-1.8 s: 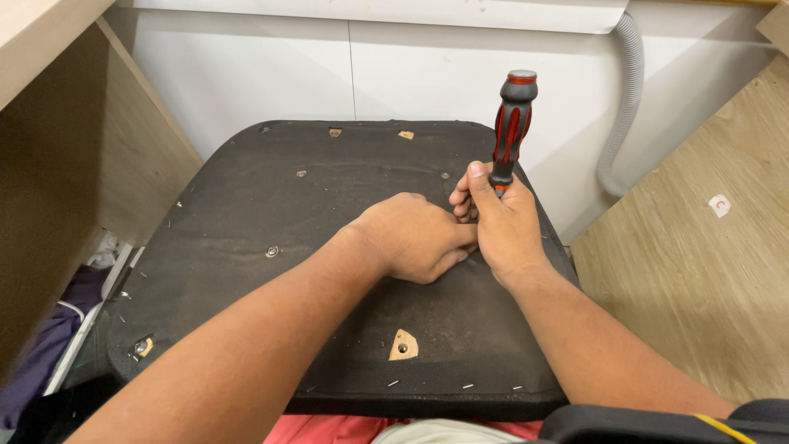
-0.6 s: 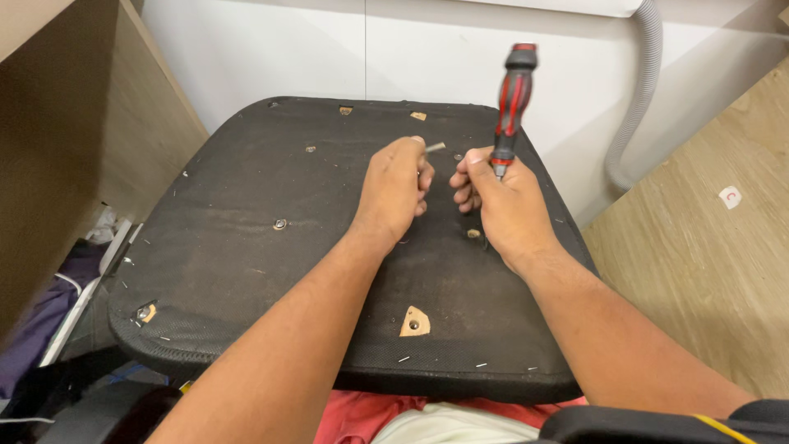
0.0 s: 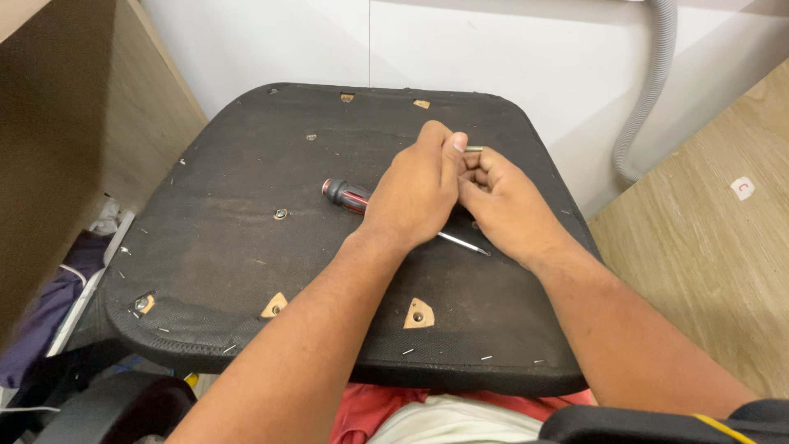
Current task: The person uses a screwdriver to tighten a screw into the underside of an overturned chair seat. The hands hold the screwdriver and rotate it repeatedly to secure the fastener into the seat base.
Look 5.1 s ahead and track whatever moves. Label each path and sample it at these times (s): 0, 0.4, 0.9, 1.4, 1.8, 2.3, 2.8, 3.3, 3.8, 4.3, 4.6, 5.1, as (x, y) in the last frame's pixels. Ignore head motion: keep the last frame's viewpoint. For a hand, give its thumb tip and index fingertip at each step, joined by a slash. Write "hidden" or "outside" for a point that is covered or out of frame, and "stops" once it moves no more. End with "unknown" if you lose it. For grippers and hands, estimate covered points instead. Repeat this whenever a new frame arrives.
dark metal screw: hidden hidden (457, 183) (459, 204) (475, 198) (478, 201) (476, 215) (493, 191) hidden hidden hidden hidden
metal screw: (472, 149) (476, 156) (461, 164) (448, 162) hidden hidden hidden hidden hidden hidden hidden hidden
left hand: (458, 134)/(448, 150) (459, 138)/(452, 164) (448, 142)/(441, 167) (457, 162)/(440, 164) (456, 218)/(447, 212) (469, 229)/(450, 212) (473, 239)/(449, 214) (484, 274)/(487, 258) (483, 242)/(463, 241) (482, 242)/(455, 236) (476, 225)/(458, 222) (475, 226)/(463, 223)
right hand: (455, 178)/(445, 169) (453, 178)/(453, 167) (446, 194)/(456, 189) (451, 215)/(457, 204) (469, 207)/(475, 193) (474, 208)/(477, 198) (475, 208)/(485, 200) (480, 199)/(483, 189) (477, 196)/(489, 195) (479, 216)/(479, 217) (478, 215)/(474, 212) (482, 220)/(482, 224)

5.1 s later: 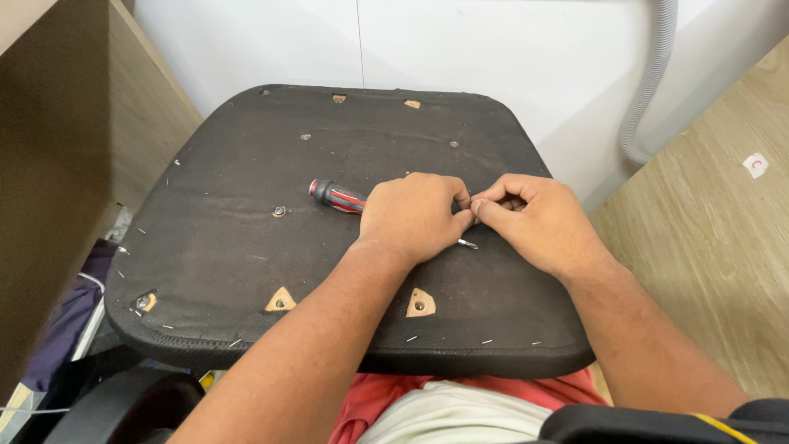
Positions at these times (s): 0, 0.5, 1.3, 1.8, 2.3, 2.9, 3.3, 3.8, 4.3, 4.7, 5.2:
red and black screwdriver: (356, 203) (356, 203) (488, 79) (519, 108) (499, 112) (499, 113) (457, 116) (534, 104) (513, 107) (502, 103) (497, 105)
left hand: (471, 213)/(460, 211) (458, 204)/(459, 195) (476, 219)/(464, 211) (471, 217)/(455, 205) (470, 213)/(448, 208) (471, 211)/(449, 206) (464, 213)/(445, 200) (462, 213)/(447, 203) (467, 209)/(445, 193) stops
right hand: (478, 206)/(479, 211) (478, 216)/(478, 206) (483, 154)/(468, 164) (478, 181)/(474, 158) (470, 188)/(463, 171) (469, 185)/(469, 168) (474, 168)/(477, 167) (481, 158)/(475, 159) (478, 165)/(470, 163) (475, 168)/(465, 161) (467, 173)/(466, 166)

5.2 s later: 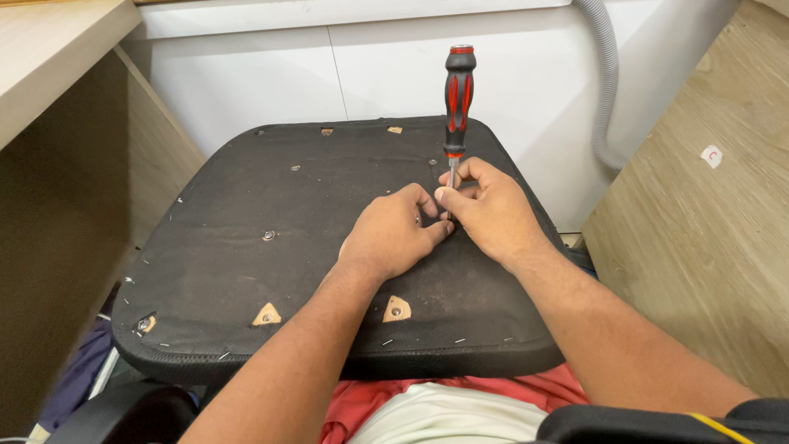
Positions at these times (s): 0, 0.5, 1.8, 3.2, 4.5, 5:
red and black screwdriver: (456, 132) (439, 143) (462, 133) (459, 132) stops
left hand: (447, 229)/(427, 218) (448, 231)/(440, 223) (441, 231)/(434, 226) (424, 223)/(428, 224) stops
right hand: (445, 195)/(445, 189) (443, 188)/(424, 191) (444, 181)/(448, 184) (447, 180)/(439, 187) stops

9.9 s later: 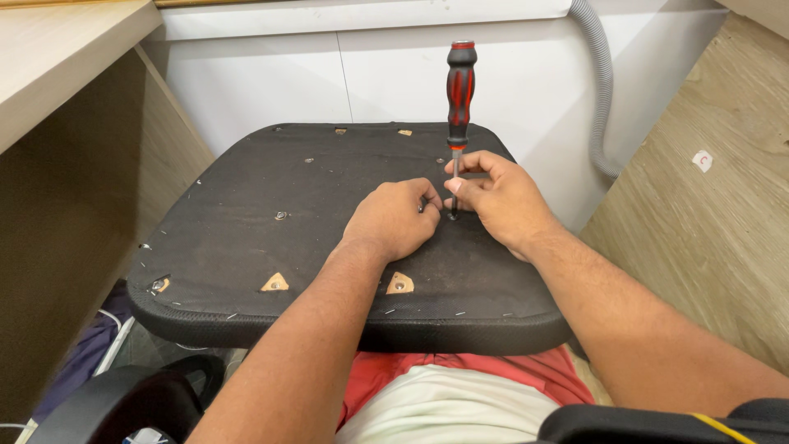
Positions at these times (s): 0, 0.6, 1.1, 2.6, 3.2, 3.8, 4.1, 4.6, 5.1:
red and black screwdriver: (457, 125) (481, 127) (467, 124) stops

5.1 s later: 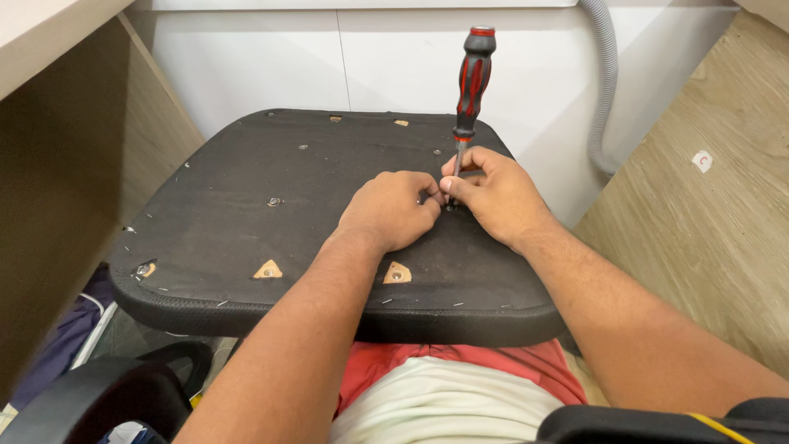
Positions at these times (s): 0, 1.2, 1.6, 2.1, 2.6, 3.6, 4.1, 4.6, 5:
right hand: (449, 183)/(447, 177) (452, 162)/(445, 160) (452, 160)/(449, 156) (457, 162)/(451, 154) (450, 164)/(448, 163) (451, 168)/(453, 161) (454, 169)/(458, 160) (451, 166)/(440, 159) (455, 167)/(438, 156)

